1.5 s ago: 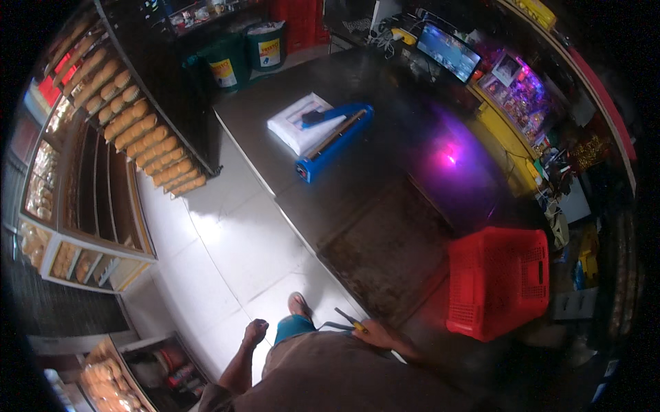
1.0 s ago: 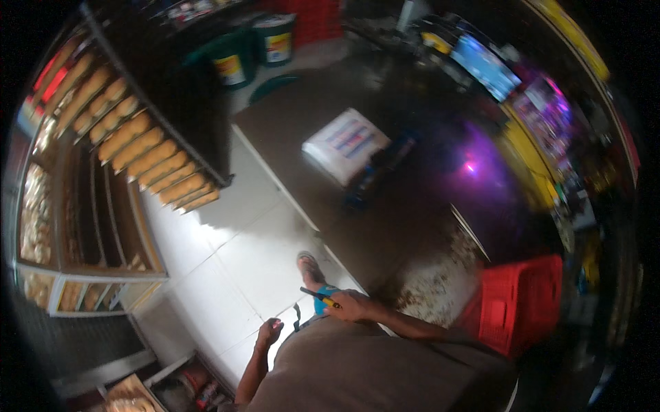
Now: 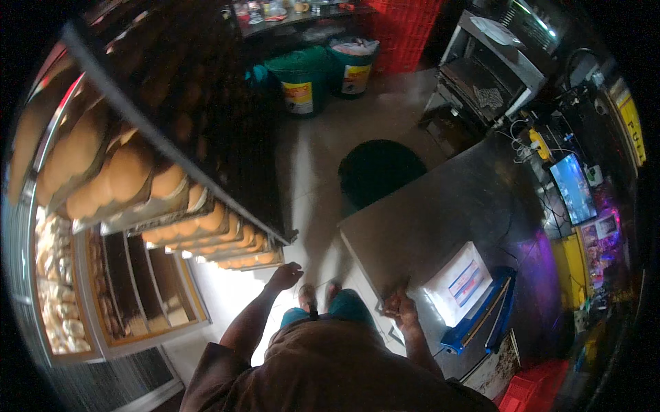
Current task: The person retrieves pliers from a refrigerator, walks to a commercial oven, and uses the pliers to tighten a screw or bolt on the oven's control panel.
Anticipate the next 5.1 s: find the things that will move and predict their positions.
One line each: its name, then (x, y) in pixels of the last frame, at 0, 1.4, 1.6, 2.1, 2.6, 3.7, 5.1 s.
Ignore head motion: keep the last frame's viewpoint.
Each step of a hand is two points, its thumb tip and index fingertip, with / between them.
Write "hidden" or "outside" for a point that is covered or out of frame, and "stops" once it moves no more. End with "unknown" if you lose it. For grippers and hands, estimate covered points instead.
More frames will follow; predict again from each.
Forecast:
yellow-handled pliers: (400, 291) (361, 207) (377, 177) hidden hidden (415, 80) (452, 83)
left hand: (303, 272)/(300, 268) (328, 174)/(324, 175) (333, 154)/(329, 155) (311, 120)/(311, 121) (318, 103)/(315, 107) (357, 8)/(356, 5) (439, 44)/(438, 44)
right hand: (402, 288)/(394, 300) (371, 212)/(367, 214) (360, 187)/(362, 188) (353, 165)/(359, 166) (375, 139)/(380, 142) (414, 81)/(414, 82) (453, 84)/(453, 86)

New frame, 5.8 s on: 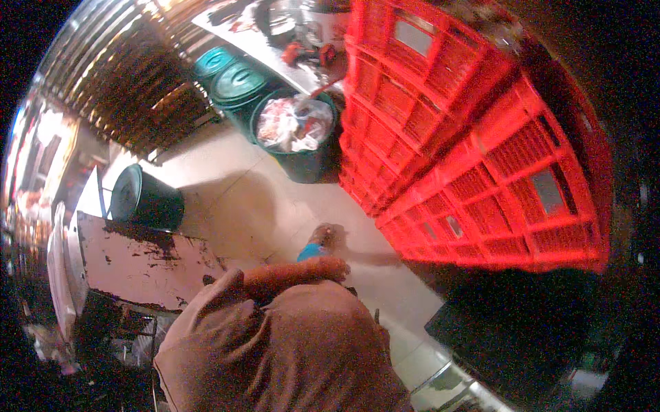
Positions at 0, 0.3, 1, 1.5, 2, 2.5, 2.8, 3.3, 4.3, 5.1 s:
yellow-handled pliers: (377, 318) (382, 289) (391, 199) (429, 276) (486, 361) (487, 407) outside (508, 410) (534, 399) (569, 364)
left hand: (343, 278)/(344, 275) (329, 242)/(330, 237) (378, 200)/(377, 217) (419, 271)/(399, 279) (475, 359)/(471, 350) (487, 408)/(481, 404) outside (499, 405)/(503, 404) (534, 399)/(530, 398) (569, 364)/(564, 366)
right hand: (375, 321)/(374, 324) (373, 293)/(375, 295) (397, 203)/(391, 201) (428, 288)/(431, 280) (487, 368)/(484, 362) (484, 406)/(482, 402) outside outside (534, 400)/(530, 400) (568, 366)/(566, 365)

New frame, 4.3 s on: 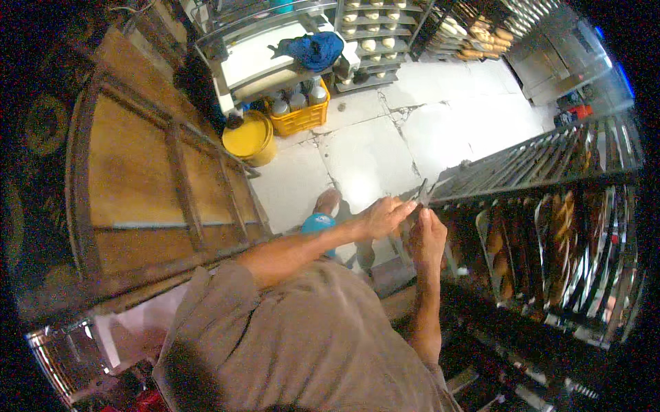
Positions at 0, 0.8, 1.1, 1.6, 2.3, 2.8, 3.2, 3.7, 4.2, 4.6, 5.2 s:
yellow-handled pliers: (421, 202) (444, 47) (474, 39) (508, 46) (548, 70) (566, 93) (578, 92) (580, 87) (586, 84) (586, 84) (593, 80)
left hand: (411, 209)/(407, 211) (441, 45)/(438, 61) (472, 38)/(471, 48) (506, 44)/(504, 51) (546, 67)/(542, 69) (560, 88)/(559, 90) (575, 89)/(575, 90) (586, 71)/(587, 71) (597, 71)/(599, 70) stops
right hand: (421, 207)/(412, 218) (449, 49)/(442, 55) (475, 44)/(470, 49) (511, 47)/(508, 52) (551, 71)/(547, 72) (569, 91)/(565, 91) (579, 92)/(577, 92) (582, 89)/(579, 88) (588, 87)/(586, 85) (588, 88)/(586, 85) (596, 84)/(593, 81)

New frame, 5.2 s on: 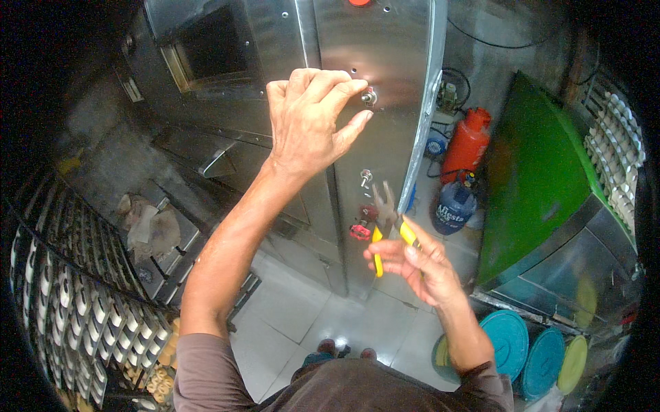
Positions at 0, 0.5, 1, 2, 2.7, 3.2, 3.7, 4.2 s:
yellow-handled pliers: (388, 224) (394, 145) (395, 133) (396, 135) (398, 136) (397, 138) (399, 134) (395, 137)
left hand: (362, 111)/(364, 89) (359, 106)/(364, 92) (360, 103)/(362, 95) (367, 106)/(372, 96) stops
right hand: (411, 247)/(394, 213) (424, 161)/(406, 144) (431, 140)/(406, 131) (428, 144)/(405, 133) (432, 143)/(409, 134) (431, 146)/(409, 136) (435, 140)/(411, 131) (424, 151)/(406, 135)

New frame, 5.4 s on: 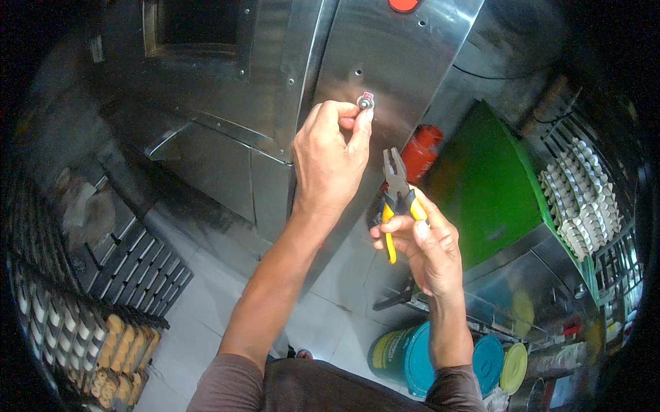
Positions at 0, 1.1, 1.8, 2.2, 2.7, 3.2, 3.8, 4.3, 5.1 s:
yellow-handled pliers: (399, 198) (426, 124) (414, 109) (413, 112) (414, 117) (414, 121) (416, 121) (413, 122) (420, 109)
left hand: (363, 115)/(353, 108) (357, 114)/(368, 92) (365, 113)/(370, 92) (362, 114)/(367, 94) (362, 113)/(370, 93) (359, 112)/(371, 92) (363, 144)/(360, 115) (367, 153)/(363, 120) (363, 159)/(365, 121)
right hand: (423, 223)/(405, 188) (447, 175)/(456, 160) (453, 151)/(457, 139) (450, 153)/(454, 139) (452, 154)/(449, 138) (445, 162)/(446, 149) (446, 162)/(446, 147) (437, 164)/(439, 149) (467, 143)/(464, 135)

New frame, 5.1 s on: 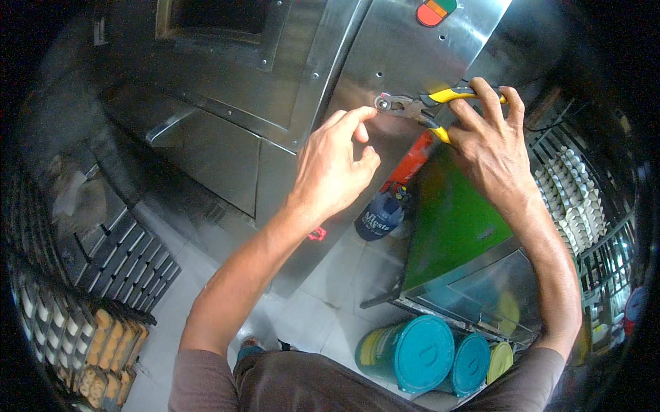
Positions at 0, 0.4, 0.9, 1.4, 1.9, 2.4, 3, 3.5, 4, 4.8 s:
yellow-handled pliers: (423, 108) (425, 98) (423, 96) (425, 100) (428, 97) (429, 98) (437, 106) (430, 106) (431, 114) (429, 121)
right hand: (464, 141)/(461, 134) (478, 124)/(469, 115) (475, 111)/(459, 104) (479, 117)/(468, 106) (480, 109)/(466, 100) (481, 114)/(469, 105) (473, 136)/(484, 119) (458, 141)/(483, 124) (457, 154)/(475, 134) (440, 161)/(460, 147)

